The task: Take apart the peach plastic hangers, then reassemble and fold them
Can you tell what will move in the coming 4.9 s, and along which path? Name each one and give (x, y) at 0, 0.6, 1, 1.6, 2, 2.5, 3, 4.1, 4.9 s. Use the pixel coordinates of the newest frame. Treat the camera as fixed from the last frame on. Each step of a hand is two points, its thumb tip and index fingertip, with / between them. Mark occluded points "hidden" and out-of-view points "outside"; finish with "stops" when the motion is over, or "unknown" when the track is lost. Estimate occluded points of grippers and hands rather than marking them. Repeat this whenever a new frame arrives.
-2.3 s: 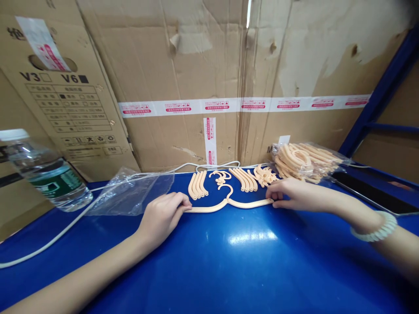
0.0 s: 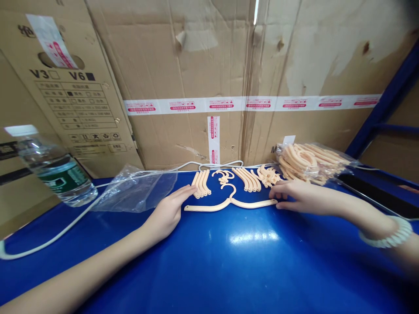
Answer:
peach hanger hook: (225, 179) (225, 179) (223, 177) (238, 169) (239, 208) (234, 217) (242, 204) (247, 209) (243, 212)
peach hanger arm: (194, 182) (194, 182) (192, 182) (184, 184) (202, 186) (219, 208) (201, 224) (199, 244) (207, 219)
left hand: (175, 204)/(198, 190) (178, 204)/(198, 193) (181, 201)/(200, 195) (186, 198)/(193, 201) (200, 206)/(211, 209) (221, 230)/(216, 212) (223, 236)/(209, 235) (224, 241)/(210, 259) (224, 233)/(214, 211)
right hand: (276, 204)/(275, 206) (247, 182)/(239, 181) (227, 178)/(225, 177) (245, 163)/(245, 169) (246, 204)/(241, 204) (245, 220)/(234, 219) (236, 229)/(248, 211) (234, 232)/(235, 235) (230, 235)/(239, 239)

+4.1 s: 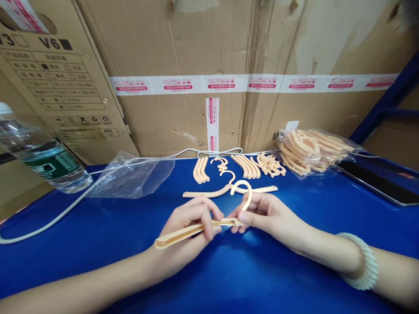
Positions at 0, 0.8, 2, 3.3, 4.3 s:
peach hanger hook: (247, 194) (243, 197) (231, 187) (223, 189) (227, 195)
peach hanger arm: (196, 229) (205, 204) (201, 197) (200, 196) (204, 204)
peach hanger arm: hidden hidden (254, 166) (249, 183) (246, 193)
left hand: (222, 226)/(208, 243) (223, 218)/(213, 196) (225, 213)/(211, 196) (225, 215)/(211, 197) (229, 226)/(219, 216)
right hand: (233, 217)/(234, 220) (229, 220)/(237, 224) (246, 176)/(243, 181) (238, 211)/(236, 202) (227, 228)/(234, 216)

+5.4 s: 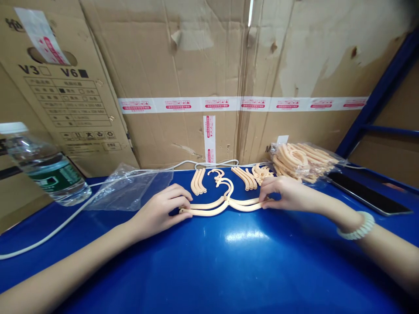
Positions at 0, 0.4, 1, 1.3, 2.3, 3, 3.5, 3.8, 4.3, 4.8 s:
left hand: (190, 211)/(188, 213) (190, 213)/(194, 204) (192, 210)/(197, 208) (191, 211)/(197, 208) (187, 206)/(195, 206) (189, 205)/(196, 206) (187, 204)/(195, 206) (183, 205)/(195, 206) (179, 214)/(196, 206) (181, 209)/(195, 206)
right hand: (261, 206)/(262, 208) (265, 208)/(256, 195) (261, 207)/(263, 204) (260, 206)/(263, 204) (260, 200)/(260, 200) (278, 198)/(262, 202) (275, 199)/(259, 197) (275, 198)/(259, 197) stops

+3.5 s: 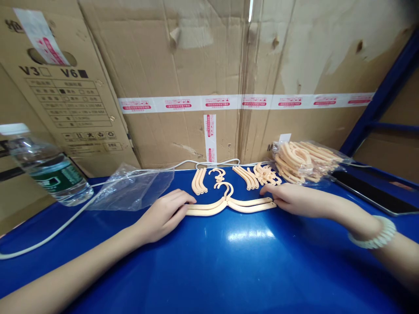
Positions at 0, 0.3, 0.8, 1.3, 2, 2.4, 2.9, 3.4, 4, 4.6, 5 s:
peach hanger hook: hidden hidden hidden hidden hidden hidden hidden (220, 175) (214, 171) (241, 201) (224, 197)
peach hanger arm: (194, 182) (194, 182) (194, 182) (194, 182) (194, 182) (194, 182) (194, 182) (194, 182) (183, 182) (185, 181) (204, 210)
left hand: (188, 204)/(196, 206) (184, 205)/(196, 206) (180, 214)/(197, 206) (182, 209)/(196, 206) (181, 204)/(194, 207) (178, 201)/(194, 200) (176, 203)/(198, 188) (176, 204)/(199, 190) (177, 202)/(196, 194) (191, 198)/(200, 199) (213, 215)/(209, 206)
right hand: (277, 198)/(261, 197) (278, 198)/(261, 197) (278, 198)/(261, 198) (280, 200)/(261, 197) (281, 200)/(261, 198) (280, 200)/(260, 197) (263, 184)/(253, 184) (224, 176)/(220, 177) (214, 170)/(217, 170) (244, 195)/(236, 188) (235, 213)/(230, 214)

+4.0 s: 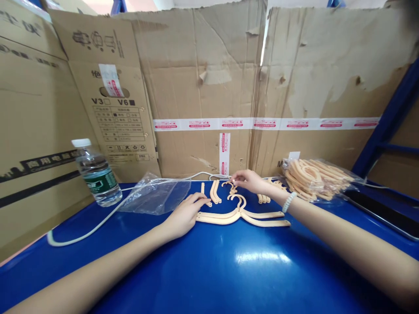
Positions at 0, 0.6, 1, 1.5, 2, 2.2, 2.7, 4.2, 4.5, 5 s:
peach hanger hook: (228, 183) (257, 210) (241, 205) (261, 204) (256, 208) (255, 210) (257, 212) (245, 213) (239, 205) (240, 205)
peach hanger arm: (202, 191) (207, 189) (226, 214) (223, 222) (220, 233) (220, 234) (221, 236) (220, 220) (217, 215) (216, 214)
left hand: (196, 209)/(212, 203) (211, 205)/(218, 207) (231, 221)/(229, 212) (239, 236)/(229, 230) (236, 235)/(228, 237) (237, 236)/(230, 243) (237, 238)/(232, 247) (243, 240)/(227, 222) (240, 231)/(222, 216) (239, 229)/(223, 215)
right hand: (229, 182)/(231, 182) (260, 204)/(252, 199) (252, 219)/(246, 221) (251, 222)/(255, 223) (249, 225)/(248, 228) (249, 225)/(249, 228) (246, 230)/(249, 234) (251, 211)/(250, 216) (264, 198)/(258, 196) (260, 197)/(256, 202)

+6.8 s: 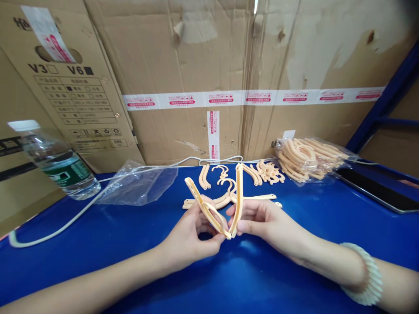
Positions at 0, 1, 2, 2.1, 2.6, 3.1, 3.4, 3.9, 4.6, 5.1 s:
peach hanger hook: (218, 215) (228, 196) (230, 190) (230, 191) (230, 189) stops
peach hanger arm: (240, 201) (252, 202) (254, 215) (254, 216) (256, 214) (256, 208) (257, 208) (256, 207) (257, 208) (258, 210)
left hand: (228, 238)/(214, 218) (226, 224)/(209, 216) (192, 212)/(190, 216) (192, 213)/(189, 219) (198, 212)/(190, 217) (197, 208)/(197, 213) (197, 210)/(199, 208) (197, 208)/(202, 205) (197, 208)/(203, 208) (194, 202)/(192, 207)
right hand: (230, 228)/(228, 218) (234, 223)/(238, 215) (270, 211)/(271, 212) (270, 214)/(272, 215) (272, 215)/(270, 207) (274, 204)/(273, 199) (276, 209)/(264, 192) (269, 204)/(268, 197) (277, 207)/(267, 192) (295, 213)/(283, 199)

